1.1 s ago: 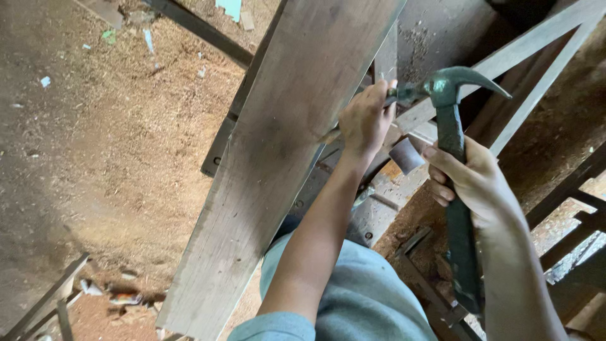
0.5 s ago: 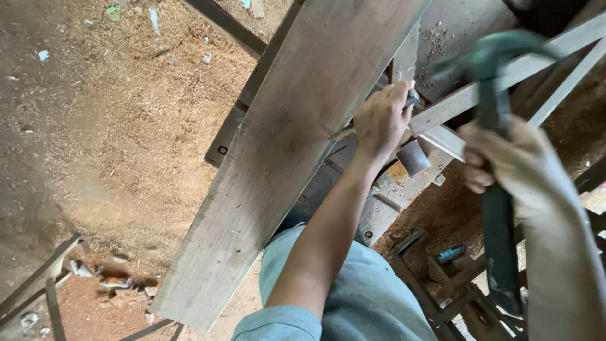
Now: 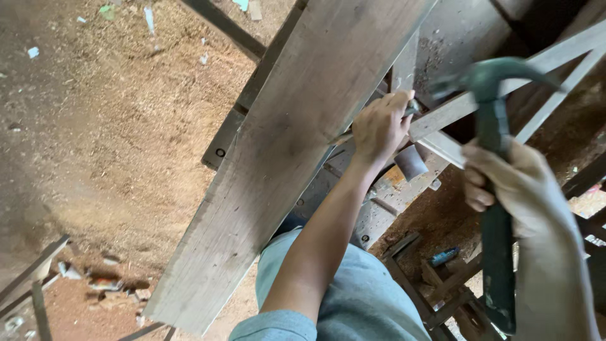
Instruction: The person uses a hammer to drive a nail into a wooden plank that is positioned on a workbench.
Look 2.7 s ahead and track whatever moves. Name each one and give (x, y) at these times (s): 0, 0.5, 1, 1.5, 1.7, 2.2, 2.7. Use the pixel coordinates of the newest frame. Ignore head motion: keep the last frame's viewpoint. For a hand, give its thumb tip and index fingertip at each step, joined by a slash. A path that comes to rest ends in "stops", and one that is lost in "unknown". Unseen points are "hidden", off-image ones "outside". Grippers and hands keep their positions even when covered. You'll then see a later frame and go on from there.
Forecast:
claw hammer with dark green handle: (493, 152) (498, 148) (467, 159) (499, 150) (484, 166) (498, 143) (461, 161)
left hand: (415, 103)/(409, 98) (413, 101)/(408, 95) (404, 99)/(396, 105) (413, 104)/(408, 100) (415, 102)/(409, 95) (406, 99)/(401, 97) (408, 102)/(404, 101)
right hand: (463, 149)/(471, 158) (474, 148)/(480, 149) (444, 155)/(456, 163) (469, 147)/(474, 151) (460, 163)/(467, 169) (472, 147)/(477, 154) (435, 159)/(447, 168)

